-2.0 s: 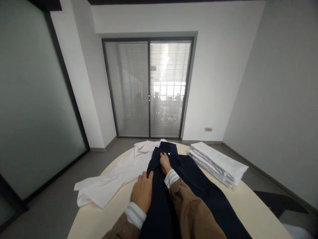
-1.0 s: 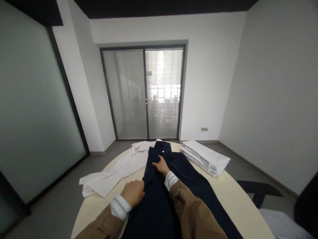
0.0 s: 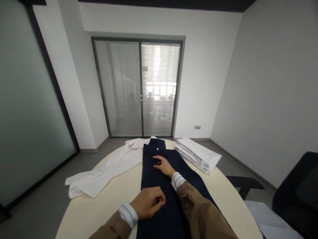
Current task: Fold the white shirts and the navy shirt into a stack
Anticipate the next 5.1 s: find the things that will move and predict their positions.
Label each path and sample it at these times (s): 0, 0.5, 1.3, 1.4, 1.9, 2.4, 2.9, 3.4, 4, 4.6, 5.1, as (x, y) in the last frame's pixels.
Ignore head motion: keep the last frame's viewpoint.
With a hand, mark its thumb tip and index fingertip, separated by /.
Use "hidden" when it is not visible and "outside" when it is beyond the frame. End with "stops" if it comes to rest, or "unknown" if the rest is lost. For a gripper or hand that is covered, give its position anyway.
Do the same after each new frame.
navy button-up shirt: (166, 189) (170, 198) (169, 194) (168, 195) (167, 196) (167, 197) (165, 197) (164, 189) (164, 188) (163, 187) (162, 185)
left hand: (161, 205)/(164, 206) (163, 215)/(168, 212) outside/(178, 238) outside outside (177, 235)/(181, 234) (146, 174)/(148, 170) (141, 174)/(144, 167) (148, 186)/(155, 178) (145, 188)/(153, 180) (149, 192)/(157, 178)
right hand: (154, 168)/(153, 158) (159, 179)/(156, 170) (161, 176)/(158, 174) (161, 176)/(158, 174) (160, 177)/(158, 174) (161, 177)/(158, 175) (159, 178)/(156, 173) (177, 157)/(176, 162) (177, 158)/(175, 155) (178, 161)/(173, 152) (174, 157)/(170, 150)

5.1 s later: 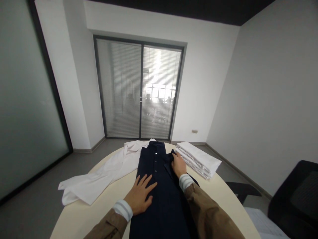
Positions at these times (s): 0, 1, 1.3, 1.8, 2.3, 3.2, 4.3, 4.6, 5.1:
navy button-up shirt: (163, 191) (162, 196) (161, 198) (159, 202) (158, 205) (159, 202) (163, 202) (164, 192) (163, 187)
left hand: (150, 199)/(158, 184) (152, 197)/(158, 184) (152, 197)/(158, 185) (151, 193)/(158, 183) (149, 196)/(163, 182) (162, 181)/(164, 176) (164, 193)/(165, 179) (164, 192)/(165, 177) (162, 188)/(163, 175)
right hand: (175, 162)/(171, 154) (170, 176)/(170, 168) (166, 184)/(166, 169) (170, 202)/(165, 181) (170, 217)/(163, 188) (171, 231)/(162, 226) (172, 172)/(170, 171) (169, 157)/(169, 158) (168, 153)/(166, 151)

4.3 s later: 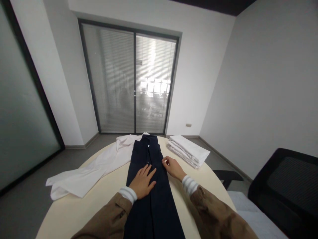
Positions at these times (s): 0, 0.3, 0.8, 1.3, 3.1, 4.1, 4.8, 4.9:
navy button-up shirt: (155, 191) (156, 182) (155, 177) (155, 182) (148, 179) (150, 184) (153, 187) (153, 187)
left hand: (155, 182)/(156, 169) (155, 181)/(157, 168) (153, 178)/(155, 166) (154, 178)/(155, 167) (136, 154)/(137, 152) (139, 158)/(139, 156) (147, 165)/(146, 159) (147, 163)/(146, 158)
right hand: (163, 163)/(162, 162) (162, 149)/(162, 150) (161, 145)/(160, 144) (152, 159)/(153, 153) (159, 148)/(158, 146) (162, 156)/(160, 154) (164, 178)/(162, 173) (164, 175)/(163, 171)

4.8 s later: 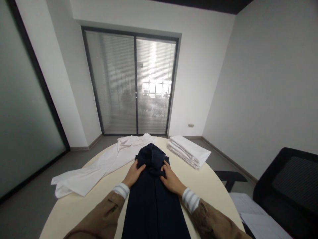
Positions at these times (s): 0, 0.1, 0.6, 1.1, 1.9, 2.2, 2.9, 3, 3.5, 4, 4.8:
navy button-up shirt: (152, 187) (153, 187) (156, 193) (155, 203) (157, 196) (156, 196) (158, 199) (157, 199) (159, 202) (158, 199) (156, 198)
left hand: (146, 165)/(145, 159) (146, 163)/(145, 158) (145, 177)/(145, 168) (137, 181)/(136, 175) (142, 166)/(139, 160) (142, 171)/(138, 165) (140, 171)/(141, 172) (140, 168)/(141, 172) (140, 172)/(140, 171) (141, 167)/(134, 161) (142, 182)/(139, 164)
right hand: (163, 178)/(161, 173) (163, 175)/(163, 171) (168, 179)/(168, 162) (181, 199)/(169, 194) (171, 169)/(171, 160) (170, 171)/(174, 162) (168, 161)/(168, 156) (166, 163)/(167, 156) (167, 168)/(165, 162) (166, 165)/(166, 158) (168, 174)/(172, 164)

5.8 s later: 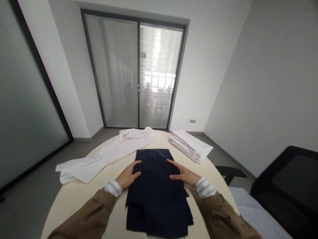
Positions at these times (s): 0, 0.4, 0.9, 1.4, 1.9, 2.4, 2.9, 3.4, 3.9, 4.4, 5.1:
navy button-up shirt: (157, 186) (157, 187) (158, 182) (159, 179) (159, 181) (158, 178) (158, 180) (159, 179) (158, 179) stops
left hand: (142, 173)/(142, 162) (141, 187)/(145, 163) (143, 190)/(144, 164) (143, 186)/(144, 166) (143, 209)/(149, 179) (143, 183)/(149, 178) (148, 186)/(145, 179) (149, 192)/(145, 174) (146, 179)/(143, 174) (142, 184)/(145, 178) (143, 201)/(146, 193)
right hand: (171, 177)/(167, 160) (170, 180)/(164, 162) (172, 180)/(168, 159) (173, 179)/(169, 162) (177, 193)/(170, 164) (176, 182)/(173, 163) (180, 197)/(174, 181) (176, 189)/(173, 172) (176, 175)/(176, 164) (179, 178)/(176, 171) (168, 194)/(162, 190)

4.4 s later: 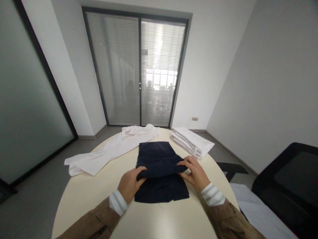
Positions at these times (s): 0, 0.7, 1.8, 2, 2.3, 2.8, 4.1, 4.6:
left hand: (145, 177)/(147, 171) (146, 192)/(149, 185) (154, 196)/(160, 181) (153, 197)/(161, 177) (154, 197)/(162, 176) (154, 198)/(162, 175) (145, 155)/(144, 149) (147, 156)/(143, 147)
right hand: (180, 172)/(177, 165) (170, 186)/(164, 182) (162, 187)/(157, 171) (163, 181)/(157, 171) (150, 164)/(148, 156) (138, 158)/(139, 149) (167, 152)/(171, 147) (170, 150)/(172, 142)

